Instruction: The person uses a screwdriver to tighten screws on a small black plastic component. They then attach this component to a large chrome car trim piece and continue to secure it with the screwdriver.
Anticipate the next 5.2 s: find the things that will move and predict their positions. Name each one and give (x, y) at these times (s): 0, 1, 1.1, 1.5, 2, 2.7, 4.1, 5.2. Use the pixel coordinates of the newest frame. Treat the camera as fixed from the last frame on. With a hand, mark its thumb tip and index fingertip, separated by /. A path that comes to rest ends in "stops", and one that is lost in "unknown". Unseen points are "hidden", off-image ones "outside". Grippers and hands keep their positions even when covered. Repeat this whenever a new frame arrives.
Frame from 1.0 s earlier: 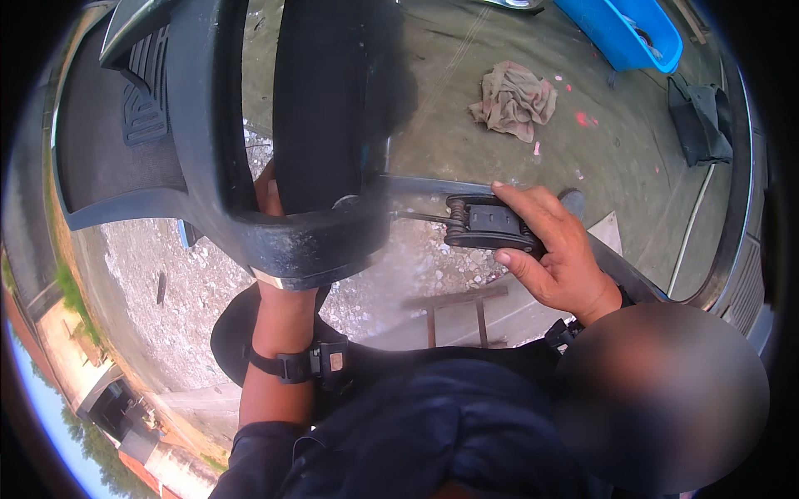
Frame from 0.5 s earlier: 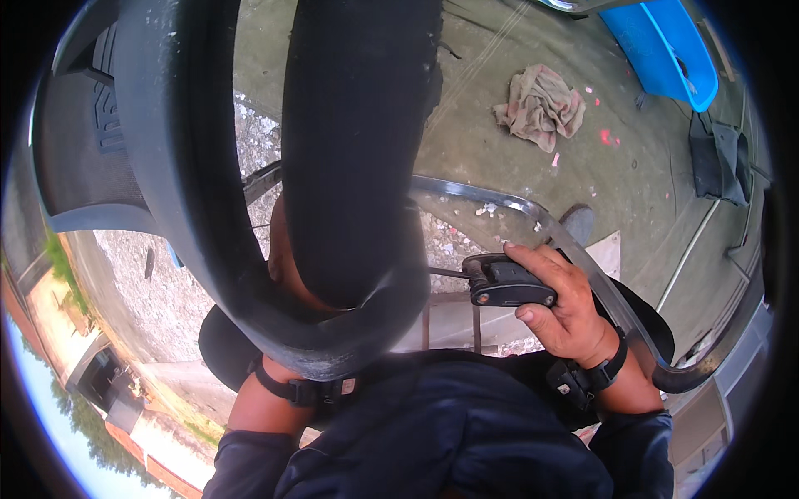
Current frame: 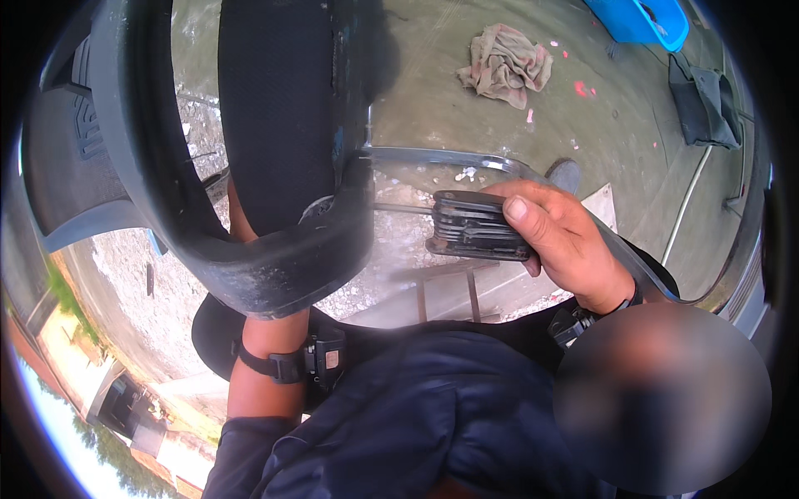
black folding multi-tool screwdriver: (478, 226) (481, 207) (481, 209) (480, 197) (469, 198) (473, 197) (473, 193) (470, 212)
left hand: (264, 186)/(281, 148) (453, 210)/(466, 163) (445, 209)/(462, 167) (473, 214)/(459, 143) (464, 202)/(456, 159) (467, 204)/(474, 182) (464, 199)/(463, 169) (483, 208)/(482, 198)
right hand: (507, 196)/(483, 209) (504, 220)/(509, 164) (504, 236)/(515, 170) (512, 172)/(481, 162) (505, 193)/(489, 187) (508, 190)/(491, 203) (517, 166)/(488, 187) (532, 154)/(513, 152)

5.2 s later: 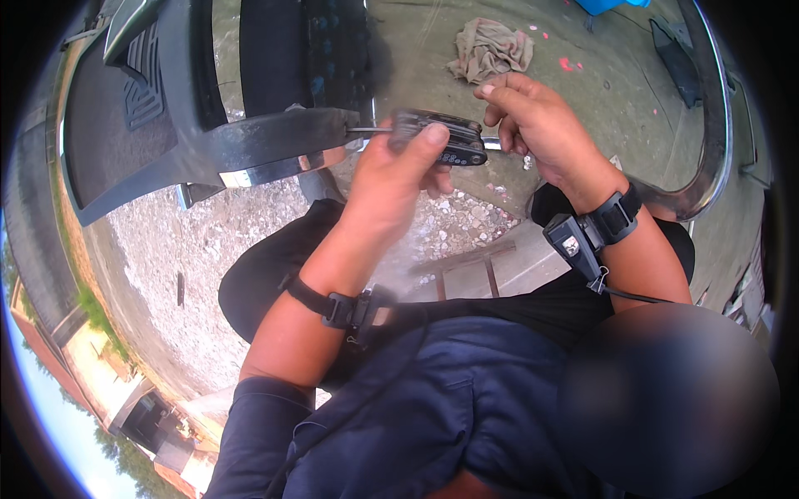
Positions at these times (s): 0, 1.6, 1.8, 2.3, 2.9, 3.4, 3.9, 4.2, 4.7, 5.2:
black folding multi-tool screwdriver: (436, 138) (482, 209) (475, 205) (450, 220) (445, 223) (455, 184) (446, 154) (447, 149) (438, 137) (437, 134)
small silver screw: hidden (492, 112) (472, 112) (439, 137) (425, 127) (376, 135) (365, 131) (365, 130) (358, 129) (358, 127)
left hand: (437, 123)/(450, 132) (505, 218)/(491, 194) (492, 208)/(486, 190) (471, 207)/(478, 198) (461, 207)/(469, 199) (457, 165)/(456, 143) (443, 132)/(449, 125) (440, 128)/(444, 122) (429, 120)/(429, 114) (422, 115)/(424, 110)
right hand: (487, 89)/(478, 98) (493, 93)/(474, 78) (479, 94)/(462, 84) (429, 114)/(426, 113) (416, 135)/(407, 129) (418, 134)/(413, 129) (440, 126)/(440, 121) (449, 127)/(451, 118) (457, 164)/(453, 124) (453, 131)/(450, 117)

